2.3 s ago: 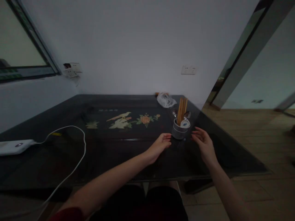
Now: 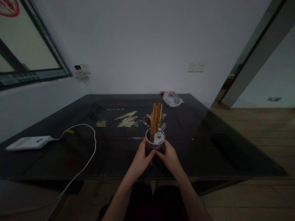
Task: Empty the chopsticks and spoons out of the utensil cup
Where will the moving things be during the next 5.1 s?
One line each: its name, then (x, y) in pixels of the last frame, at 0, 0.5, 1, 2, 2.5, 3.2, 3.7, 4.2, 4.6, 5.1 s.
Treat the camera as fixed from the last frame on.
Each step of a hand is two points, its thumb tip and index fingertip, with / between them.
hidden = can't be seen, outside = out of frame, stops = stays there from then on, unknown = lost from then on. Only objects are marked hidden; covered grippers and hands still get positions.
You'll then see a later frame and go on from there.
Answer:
long metal spoon: (149, 127) (148, 129) (148, 129) (148, 129) (148, 129) (149, 132) (148, 131) (148, 130) (141, 122) (115, 129)
left hand: (154, 150)/(150, 136) (153, 151)/(149, 139) (152, 152)/(148, 139) (149, 128)/(149, 129) (151, 130)/(148, 130) (151, 133)/(147, 134) (151, 133)/(148, 134) (150, 131)/(148, 133) (141, 117)/(138, 118) (117, 122)/(116, 123)
right hand: (154, 150)/(157, 138) (154, 152)/(158, 140) (154, 152)/(159, 139) (154, 153)/(159, 139) (155, 153)/(159, 140) (162, 150)/(167, 137) (157, 138)/(158, 140) (157, 139)/(158, 141) (155, 139)/(157, 141) (154, 139)/(155, 141)

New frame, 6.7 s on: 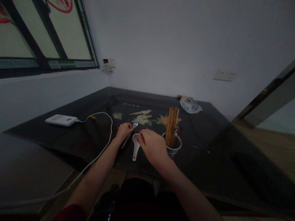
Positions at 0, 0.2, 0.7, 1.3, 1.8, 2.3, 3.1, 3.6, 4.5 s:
white ceramic soup spoon: (136, 145) (130, 140) (133, 136) (135, 136) (136, 133) (136, 133) (138, 133) stops
left hand: (133, 128)/(132, 130) (132, 129)/(132, 129) (133, 128)/(132, 130) (134, 129)/(132, 130) (134, 127)/(132, 128) (133, 126)/(132, 128) (152, 126)/(151, 132) (172, 135)/(170, 138) (176, 138)/(172, 139)
right hand: (138, 135)/(140, 137) (134, 130)/(136, 131) (137, 127)/(139, 128) (139, 128)/(140, 129) (138, 127)/(139, 126) (140, 130)/(139, 129) (190, 145)/(185, 150) (187, 136)/(184, 137) (174, 157)/(176, 144)

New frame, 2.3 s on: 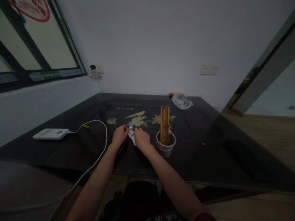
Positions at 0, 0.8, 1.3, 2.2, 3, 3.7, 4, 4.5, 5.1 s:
long metal spoon: (170, 131) (170, 131) (170, 131) (170, 130) (172, 130) (171, 129) (170, 126) (135, 116) (125, 136)
left hand: (129, 129)/(128, 131) (146, 127)/(146, 133) (166, 133)/(164, 136) (170, 135)/(167, 136) (171, 134)/(168, 135) (170, 132)/(168, 134) (171, 127)/(169, 129) (139, 118)/(138, 121) (125, 133)/(124, 135)
right hand: (135, 133)/(135, 132) (183, 139)/(179, 145) (180, 132)/(178, 133) (171, 153)/(171, 141) (163, 151)/(169, 139) stops

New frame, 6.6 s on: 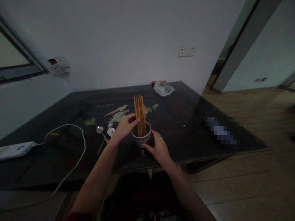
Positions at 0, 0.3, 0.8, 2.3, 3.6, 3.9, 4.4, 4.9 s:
small bunch of wooden chopsticks: (138, 117) (138, 117) (135, 116) (65, 112) (94, 137) (88, 138) (76, 135) (78, 137)
large bunch of wooden chopsticks: (142, 117) (142, 117) (142, 117) (142, 117) (144, 109) (117, 105) (96, 125) (103, 125)
left hand: (140, 119)/(141, 119) (140, 118)/(140, 119) (139, 118)/(139, 120) (92, 112)/(95, 110) (105, 125)/(105, 124) (103, 121)/(106, 122) (92, 118)/(97, 122) (101, 123)/(103, 123)
right hand: (143, 144)/(149, 131) (143, 144)/(148, 130) (151, 140)/(155, 125) (138, 122)/(139, 122) (136, 114)/(138, 117) (104, 116)/(108, 120) (93, 116)/(94, 121) (100, 117)/(100, 119)

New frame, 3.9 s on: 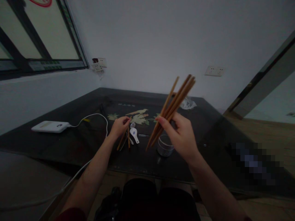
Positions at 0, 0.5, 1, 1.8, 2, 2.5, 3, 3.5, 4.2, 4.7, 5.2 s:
small bunch of wooden chopsticks: (125, 133) (121, 130) (122, 132) (121, 125) (122, 129) (123, 135) (121, 134) (122, 134) (122, 134) (121, 135) (125, 135)
large bunch of wooden chopsticks: (171, 112) (126, 123) (130, 124) (130, 125) (132, 128) (140, 135) (142, 137) (141, 136) (141, 136) (146, 137) (146, 137)
left hand: (130, 120)/(131, 121) (124, 115)/(125, 120) (130, 122)/(130, 122) (124, 125)/(123, 126) (124, 128)/(122, 128) (124, 131)/(123, 131) (125, 128)/(123, 129) (125, 125)/(124, 126) (129, 128)/(128, 130) (128, 123)/(127, 124) (158, 146)/(154, 129)
right hand: (158, 118)/(157, 122) (124, 114)/(124, 118) (129, 115)/(129, 118) (130, 117)/(129, 120) (130, 119)/(130, 122) (138, 126)/(140, 128) (139, 129)/(141, 128) (139, 129)/(140, 127) (142, 129)/(140, 127) (132, 138)/(130, 138) (183, 153)/(182, 149)

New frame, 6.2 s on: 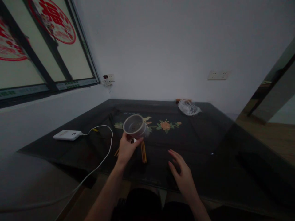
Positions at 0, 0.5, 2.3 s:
clear plastic utensil cup: (136, 128) (117, 124) hidden
left hand: (142, 137)/(134, 128) (122, 128)/(114, 125) unknown
right hand: (170, 162)/(168, 152) (168, 165)/(164, 161) (140, 162)/(139, 149)

